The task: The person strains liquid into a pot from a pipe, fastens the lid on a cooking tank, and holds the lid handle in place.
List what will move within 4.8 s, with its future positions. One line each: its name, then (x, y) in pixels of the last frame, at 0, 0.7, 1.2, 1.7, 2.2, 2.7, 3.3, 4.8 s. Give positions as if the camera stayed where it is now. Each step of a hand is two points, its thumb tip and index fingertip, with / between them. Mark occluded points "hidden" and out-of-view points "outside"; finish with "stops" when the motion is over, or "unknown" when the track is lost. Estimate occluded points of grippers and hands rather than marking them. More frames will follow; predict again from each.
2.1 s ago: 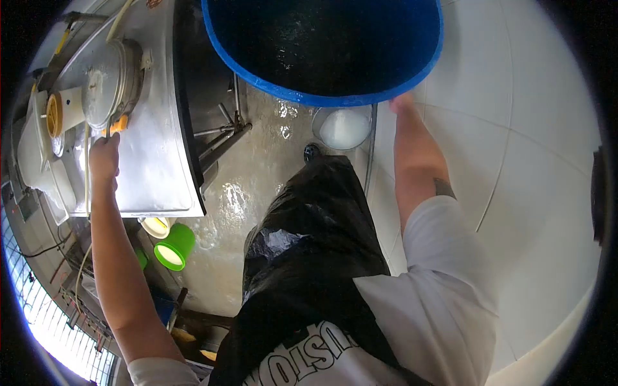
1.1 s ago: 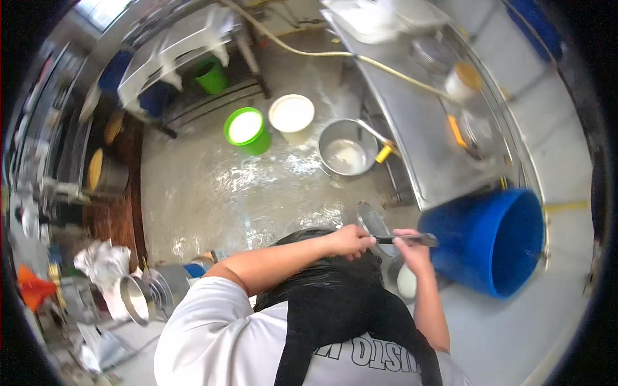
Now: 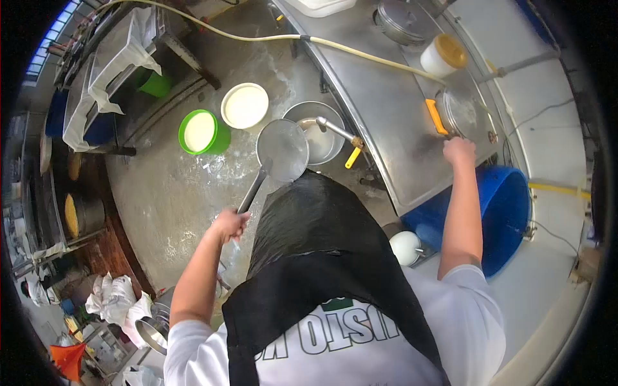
long-handled metal strainer: (278, 156) (316, 132) (315, 139) (310, 138) stops
yellow lever of the brass spout valve: (352, 158) (352, 158) (352, 158) (352, 158) (355, 152) (356, 149) (355, 145) (350, 148)
metal lid clamp handle: (452, 138) (460, 139) (463, 141) (460, 139) (463, 142) stops
left hand: (247, 217)/(243, 224) (260, 170)/(259, 169) (246, 166)/(245, 163) (290, 153)/(285, 157) (355, 153)/(351, 159) (355, 150)/(352, 156) (360, 147)/(357, 155) (353, 151)/(349, 159)
right hand: (448, 140)/(456, 142) (459, 145)/(462, 145) (463, 145)/(469, 143) (456, 145)/(461, 144) (460, 144)/(463, 143) (458, 143)/(459, 144) (458, 145)/(462, 144) (461, 147)/(464, 146)

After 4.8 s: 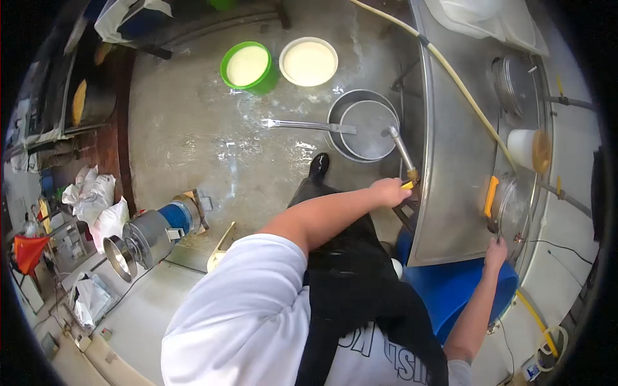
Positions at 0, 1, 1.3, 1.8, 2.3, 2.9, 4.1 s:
yellow lever of the brass spout valve: (407, 185) (396, 198) (396, 198) (409, 186) hidden hidden hidden
left hand: (406, 188)/(397, 191) (283, 205)/(277, 204) (349, 185)/(341, 182) (413, 188)/(399, 191) (417, 186)/(421, 199) (462, 223)/(451, 223) (496, 249)/(495, 239)
right hand: (493, 239)/(495, 238) (496, 235)/(493, 234) (494, 232)/(497, 226) (493, 239)/(499, 236) (494, 238)/(500, 236) (499, 242)/(494, 240) (551, 200)/(563, 195)

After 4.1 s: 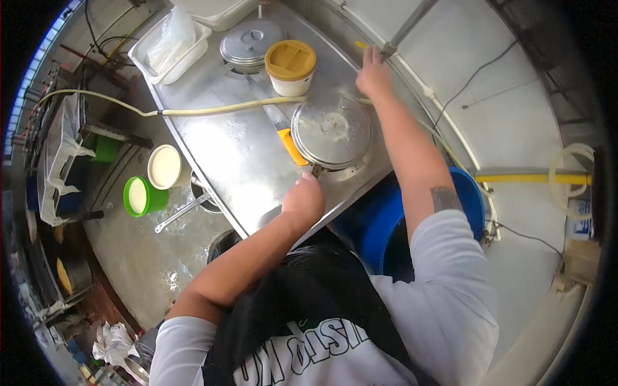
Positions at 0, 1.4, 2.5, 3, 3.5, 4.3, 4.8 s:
yellow lever of the grey pipe valve: (363, 46) (374, 66) stops
left hand: (312, 188)/(304, 182) (314, 191)/(311, 185) (318, 204)/(315, 200) (257, 230)/(259, 223) (222, 212)/(235, 217) (235, 209)/(244, 211) (213, 275)/(219, 276)
right hand: (364, 70)/(370, 47) (311, 171)/(300, 176) (308, 172)/(300, 180) (306, 183)/(305, 185) (306, 180)/(315, 180) (304, 183)/(313, 180) (301, 181)/(309, 177)

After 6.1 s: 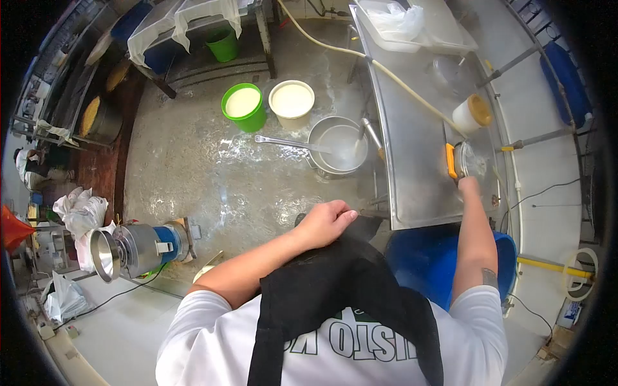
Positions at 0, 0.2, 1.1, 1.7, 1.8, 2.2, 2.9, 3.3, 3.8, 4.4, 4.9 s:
left hand: (354, 214)/(349, 215) (348, 210)/(344, 211) (353, 199)/(347, 200) (354, 203)/(348, 204) (353, 204)/(347, 204) (349, 203)/(344, 203) (337, 204)/(333, 204) (334, 205)/(330, 205) (333, 205)/(329, 206) (346, 204)/(342, 203) (350, 204)/(344, 205)

